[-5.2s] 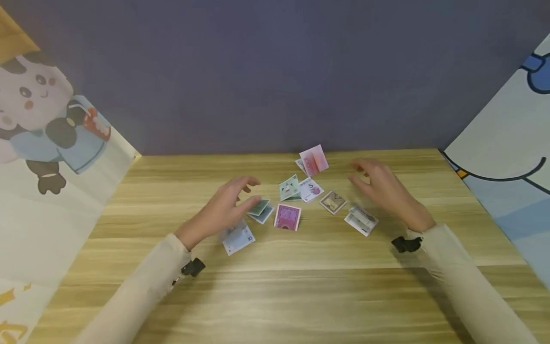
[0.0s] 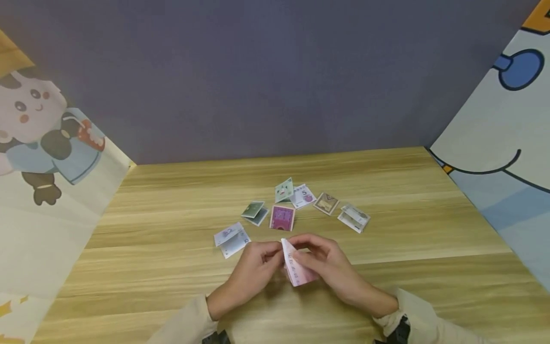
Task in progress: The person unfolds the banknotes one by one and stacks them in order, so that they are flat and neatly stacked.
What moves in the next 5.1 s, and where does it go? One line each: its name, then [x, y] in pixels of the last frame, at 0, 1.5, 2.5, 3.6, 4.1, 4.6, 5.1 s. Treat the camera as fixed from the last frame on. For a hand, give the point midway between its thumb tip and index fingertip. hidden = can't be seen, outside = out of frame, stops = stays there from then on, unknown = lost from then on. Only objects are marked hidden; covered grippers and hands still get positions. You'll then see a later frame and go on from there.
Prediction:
pink 100 banknote: [297, 265] [296, 250] [315, 260] [303, 260] [302, 264] stops
left hand: [291, 256] [284, 243] [277, 267] [274, 270] [274, 274] stops
right hand: [293, 250] [308, 240] [336, 240] [329, 246] stops

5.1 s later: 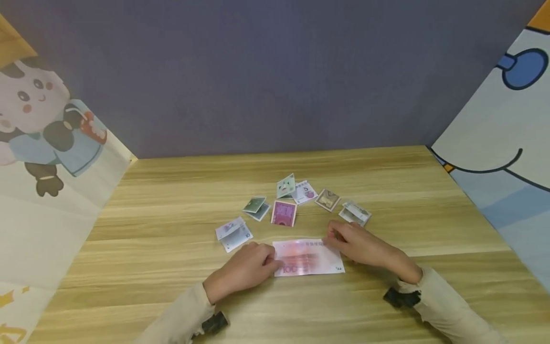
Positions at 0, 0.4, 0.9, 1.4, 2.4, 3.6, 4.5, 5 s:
pink 100 banknote: [308, 257] [297, 259] stops
pale blue 10 banknote: [234, 234] [234, 234] [234, 234] [233, 236] [240, 231] [269, 229] [302, 263] [311, 259]
left hand: [277, 269] [255, 234] [219, 207] [231, 228] [236, 235] [256, 225] [291, 246] [288, 255]
right hand: [331, 243] [309, 238] [260, 225] [250, 241] [245, 221] [281, 225] [303, 238] [326, 233]

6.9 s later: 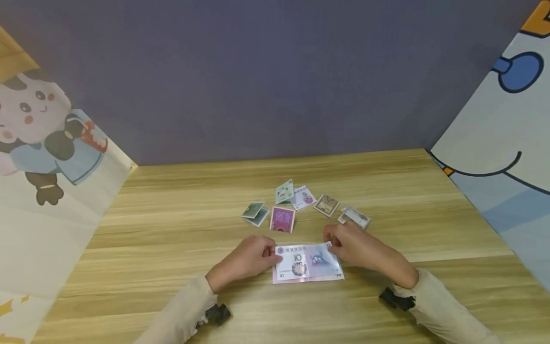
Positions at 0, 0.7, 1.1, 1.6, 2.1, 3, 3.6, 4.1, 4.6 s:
light purple 5 banknote: [303, 198] [303, 198] [303, 198] [303, 198] [303, 198] [299, 198] [305, 202] [310, 201] [315, 203]
light green banknote: [284, 192] [284, 192] [284, 192] [284, 192] [284, 192] [284, 192] [284, 192] [296, 187] [299, 192]
left hand: [278, 263] [277, 265] [277, 263] [277, 265] [276, 257] [305, 233] [296, 212] stops
right hand: [330, 248] [331, 250] [330, 250] [330, 251] [331, 233] [306, 183] [309, 199] [314, 191] [315, 191]

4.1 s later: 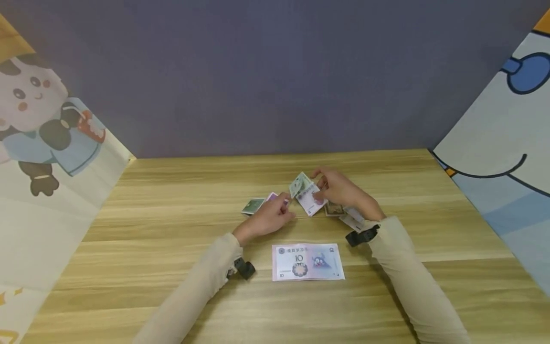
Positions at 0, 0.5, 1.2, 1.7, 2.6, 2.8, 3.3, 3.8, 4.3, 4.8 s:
light purple 5 banknote: [311, 199] [317, 201] [314, 205] [298, 190] [300, 199] [306, 211] [316, 228] [310, 248] [310, 260] [309, 261]
light green banknote: [299, 184] [302, 190] [291, 199] stops
left hand: [297, 208] [295, 210] [295, 205] [294, 189] [298, 186] [301, 183] [289, 219] [282, 247] [288, 260] [287, 261]
right hand: [315, 188] [317, 188] [314, 192] [306, 179] [303, 189] [320, 202] [351, 222] [345, 247] [338, 258] [336, 260]

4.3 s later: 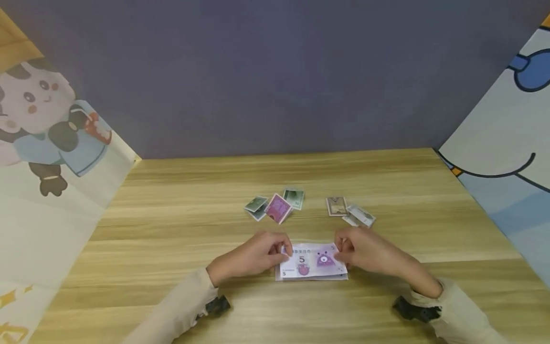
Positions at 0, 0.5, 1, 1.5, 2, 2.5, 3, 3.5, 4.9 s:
left hand: [291, 260] [290, 261] [291, 258] [292, 256] [292, 256] [292, 256] [293, 255] [282, 234] [291, 213]
right hand: [341, 258] [339, 260] [341, 261] [333, 257] [325, 259] [325, 260] [331, 247] [334, 221] [303, 201]

